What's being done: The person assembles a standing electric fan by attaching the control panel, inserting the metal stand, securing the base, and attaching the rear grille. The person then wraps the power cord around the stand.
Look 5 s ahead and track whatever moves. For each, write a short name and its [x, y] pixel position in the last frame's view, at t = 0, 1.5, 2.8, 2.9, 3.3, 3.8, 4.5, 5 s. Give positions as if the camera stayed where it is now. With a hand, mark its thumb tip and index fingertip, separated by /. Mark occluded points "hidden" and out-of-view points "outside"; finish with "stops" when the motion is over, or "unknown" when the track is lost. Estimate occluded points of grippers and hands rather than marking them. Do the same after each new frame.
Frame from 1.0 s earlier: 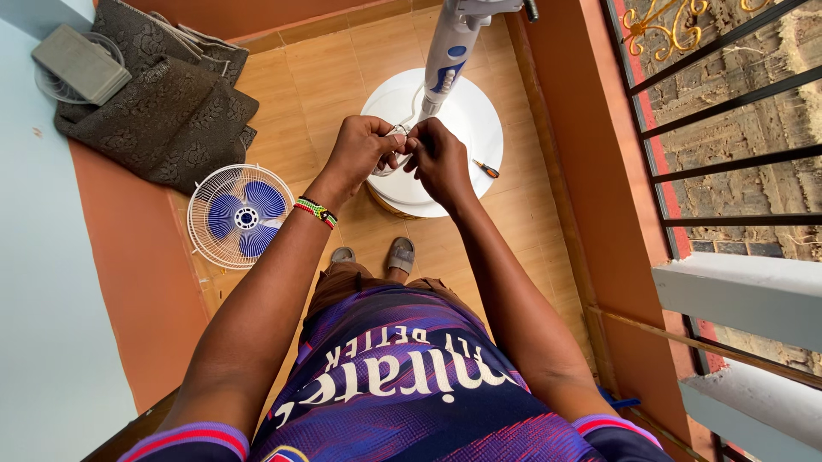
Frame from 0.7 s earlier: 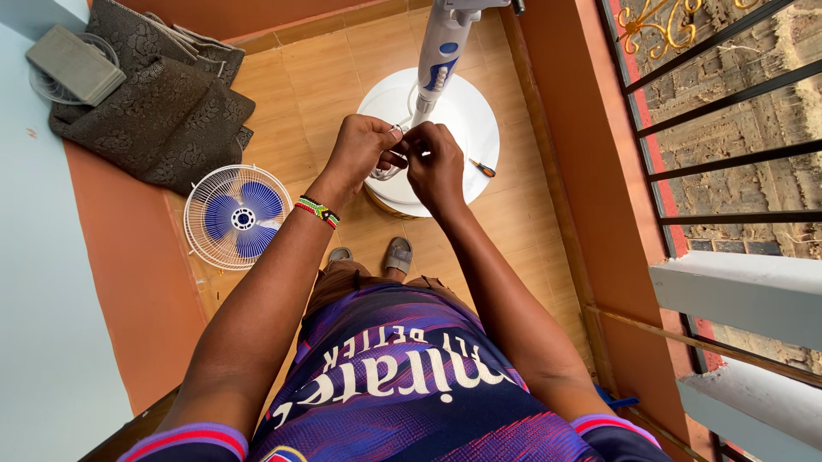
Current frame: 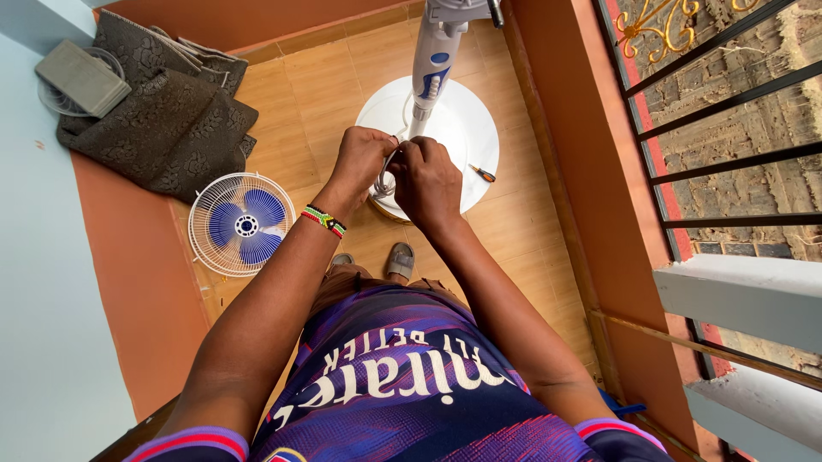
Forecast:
bundled white power cord: [387, 168] [388, 171] [396, 154] [396, 152] [394, 165] [397, 155] [392, 149] [393, 135]
left hand: [393, 146]/[400, 153] [394, 159]/[392, 136] [397, 139]/[389, 144] [401, 124]/[386, 147] [406, 143]/[394, 149] [393, 139]/[395, 141] [397, 145]/[385, 142] [389, 142]/[389, 131]
right hand: [394, 161]/[402, 152] [406, 155]/[409, 155] [402, 150]/[401, 147] [399, 148]/[398, 143] [400, 155]/[397, 160] [399, 142]/[401, 147] [389, 145]/[395, 145] [408, 136]/[405, 135]

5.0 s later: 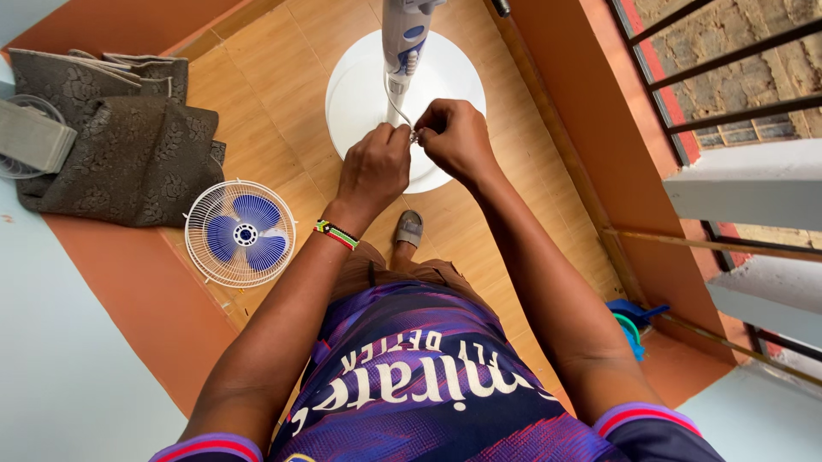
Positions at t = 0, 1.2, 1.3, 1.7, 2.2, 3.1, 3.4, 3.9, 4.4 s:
bundled white power cord: [411, 135] [425, 151] [431, 153] [438, 155] [419, 157] [420, 143] [417, 146] [407, 126] [412, 151]
left hand: [408, 143]/[406, 132] [432, 153]/[430, 148] [438, 152]/[433, 149] [444, 155]/[438, 151] [428, 149]/[430, 162] [416, 135]/[419, 155] [415, 134]/[421, 153] [407, 153]/[407, 149] [409, 137]/[416, 154]
right hand: [427, 132]/[424, 131] [437, 163]/[444, 159] [442, 162]/[452, 144] [452, 156]/[456, 154] [432, 163]/[441, 158] [445, 149]/[434, 133] [436, 142]/[437, 136] [414, 143]/[411, 148] [435, 147]/[424, 136]

